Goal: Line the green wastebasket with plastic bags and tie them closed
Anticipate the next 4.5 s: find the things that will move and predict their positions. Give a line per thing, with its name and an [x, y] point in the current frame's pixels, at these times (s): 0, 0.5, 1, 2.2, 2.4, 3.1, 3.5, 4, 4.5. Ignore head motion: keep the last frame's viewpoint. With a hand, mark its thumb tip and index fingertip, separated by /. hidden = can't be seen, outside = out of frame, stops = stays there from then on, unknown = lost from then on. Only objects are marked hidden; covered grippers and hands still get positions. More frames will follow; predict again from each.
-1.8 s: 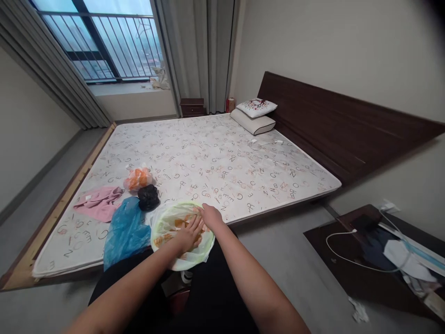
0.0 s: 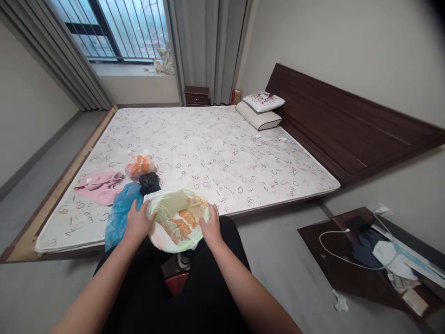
green plastic wastebasket: [179, 223] [173, 214] [163, 219] [163, 219] [163, 219] [163, 219] [163, 219] [174, 211] [178, 209]
white plastic bag with orange print: [178, 220] [178, 209] [174, 208] [172, 203] [176, 202] [179, 207] stops
left hand: [155, 211]/[151, 201] [153, 214]/[142, 209] [153, 222]/[151, 222] [145, 221]/[142, 213] [137, 219]/[137, 215] [147, 225]/[147, 218] [159, 227]/[158, 220] [152, 202]/[155, 201] [142, 213]/[139, 208]
right hand: [202, 217]/[209, 204] [204, 216]/[208, 215] [206, 214]/[211, 215] [204, 210]/[209, 202] [204, 212]/[210, 199] [200, 221]/[205, 213] [201, 219]/[203, 213] [211, 198]/[211, 199] [209, 206]/[210, 200]

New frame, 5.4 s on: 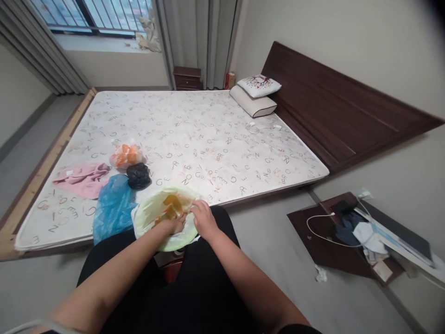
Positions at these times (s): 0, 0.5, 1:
right hand: [197, 216]/[187, 211] [198, 209]/[197, 194] [196, 208]/[195, 194]

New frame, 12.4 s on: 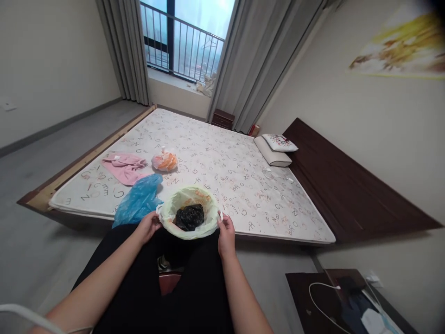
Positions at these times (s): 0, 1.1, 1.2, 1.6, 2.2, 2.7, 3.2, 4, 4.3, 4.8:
green plastic wastebasket: [189, 214] [216, 200] stops
white plastic bag with orange print: [188, 212] [196, 191] [197, 184] [196, 180] [194, 196] [192, 203] [190, 203] [193, 211] [190, 219] [186, 222]
crumpled black plastic bag: [189, 217] hidden hidden [206, 180] [201, 196] [201, 196] [197, 198] [207, 211] [202, 217] [205, 227]
left hand: [160, 215]/[160, 213] [167, 167]/[163, 170] unknown
right hand: [219, 220]/[220, 222] [235, 186]/[235, 188] [237, 185]/[239, 188] [240, 197]/[240, 198] [245, 211]/[249, 212] [230, 211]/[231, 207] [235, 204]/[235, 200] [222, 204]/[222, 184] [228, 197]/[222, 192] [237, 208]/[238, 208]

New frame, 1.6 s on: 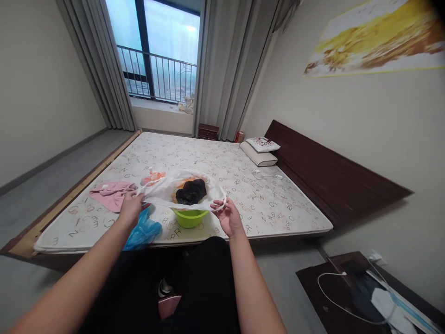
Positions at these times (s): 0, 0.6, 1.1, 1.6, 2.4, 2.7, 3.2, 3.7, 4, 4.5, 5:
white plastic bag with orange print: [182, 193] [182, 209] [181, 216] [179, 216] [176, 222] [175, 230] [173, 234] [182, 262] [185, 276] [185, 289] [196, 281]
crumpled black plastic bag: [191, 192] [189, 208] [189, 208] [186, 210] [189, 220] [187, 226] [192, 235] [187, 255] [190, 266] [194, 275] [205, 259]
left hand: [147, 194]/[142, 191] [137, 219]/[133, 217] [140, 208]/[144, 209] unknown
right hand: [224, 202]/[225, 202] [233, 214]/[237, 215] [218, 217]/[220, 213] [223, 210]/[222, 205] [203, 210]/[200, 192] [211, 204]/[205, 200] [222, 213]/[223, 212] [178, 228]/[174, 202] [183, 234]/[176, 222] [194, 225]/[188, 225] [211, 214]/[205, 208]

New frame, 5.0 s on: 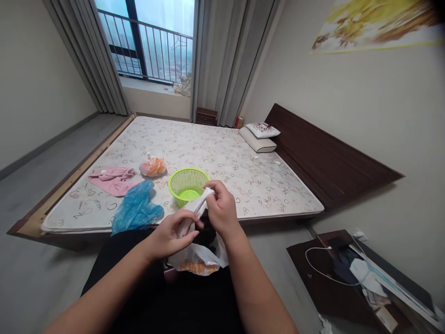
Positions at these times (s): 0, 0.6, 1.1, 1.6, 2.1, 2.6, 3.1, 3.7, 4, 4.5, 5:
white plastic bag with orange print: [197, 250] [198, 231] [198, 229] [203, 272] [194, 239] [184, 243] [183, 246] [180, 245] [185, 251] stops
crumpled black plastic bag: [205, 233] [202, 224] [200, 217] [199, 224] [198, 230] hidden hidden hidden hidden [191, 242] [191, 239]
left hand: [197, 232]/[199, 220] [211, 225]/[208, 210] [204, 221]/[198, 194] [213, 234]/[216, 228] [196, 210]/[198, 210] [190, 207]/[191, 209] [191, 211]/[193, 210] [190, 217]/[193, 217] [190, 225]/[197, 226] [189, 232]/[201, 228] [189, 238]/[200, 233]
right hand: [210, 194]/[204, 188] [195, 202]/[196, 201] [203, 202]/[193, 198] [185, 208]/[178, 208] [206, 203]/[208, 208] [192, 222]/[191, 223] [189, 224]/[194, 222] [190, 224]/[192, 225] [187, 231]/[191, 212] [192, 229]/[188, 212] [191, 234]/[186, 226]

